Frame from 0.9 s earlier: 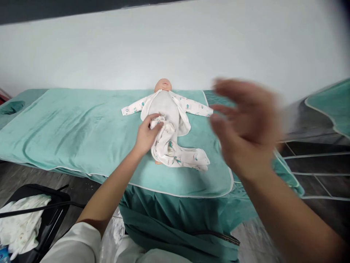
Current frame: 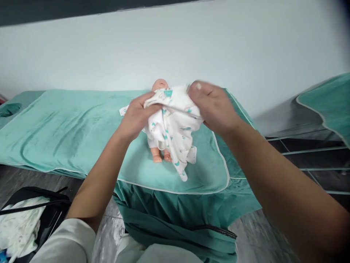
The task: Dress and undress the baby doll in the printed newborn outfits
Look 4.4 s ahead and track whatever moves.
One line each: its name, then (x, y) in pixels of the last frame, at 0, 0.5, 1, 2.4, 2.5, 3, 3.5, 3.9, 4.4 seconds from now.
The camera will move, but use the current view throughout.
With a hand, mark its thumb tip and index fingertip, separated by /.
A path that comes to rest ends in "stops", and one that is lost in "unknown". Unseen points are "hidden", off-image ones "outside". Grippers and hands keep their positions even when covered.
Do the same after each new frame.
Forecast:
white printed baby pants: (173, 126) (173, 125) (169, 129) (157, 118) (147, 115) (159, 150) (166, 165) (165, 154) (162, 144)
left hand: (167, 104)/(163, 106) (164, 108)/(163, 111) (163, 118)/(163, 116) (144, 95)/(147, 94) (133, 75)/(142, 82) (163, 129)/(162, 131) (169, 150)/(167, 151) (172, 145)/(173, 136) (163, 123)/(164, 117)
right hand: (184, 90)/(190, 105) (175, 99)/(173, 106) (180, 99)/(174, 102) (169, 104)/(161, 114) (155, 113)/(155, 120) (165, 132)/(167, 135) (171, 150)/(177, 157) (178, 134)/(179, 135) (176, 120)/(177, 121)

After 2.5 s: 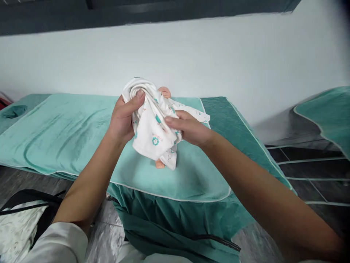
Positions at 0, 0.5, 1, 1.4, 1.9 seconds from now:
white printed baby pants: (153, 121) (162, 155) (168, 169) (167, 158) (165, 147)
left hand: (145, 86)/(152, 92) (167, 135)/(166, 137) (172, 155)/(169, 157) (176, 151)/(177, 142) (167, 128)/(168, 123)
right hand: (163, 121)/(161, 127) (170, 138)/(171, 141) (175, 156)/(179, 163) (181, 140)/(182, 141) (179, 126)/(180, 127)

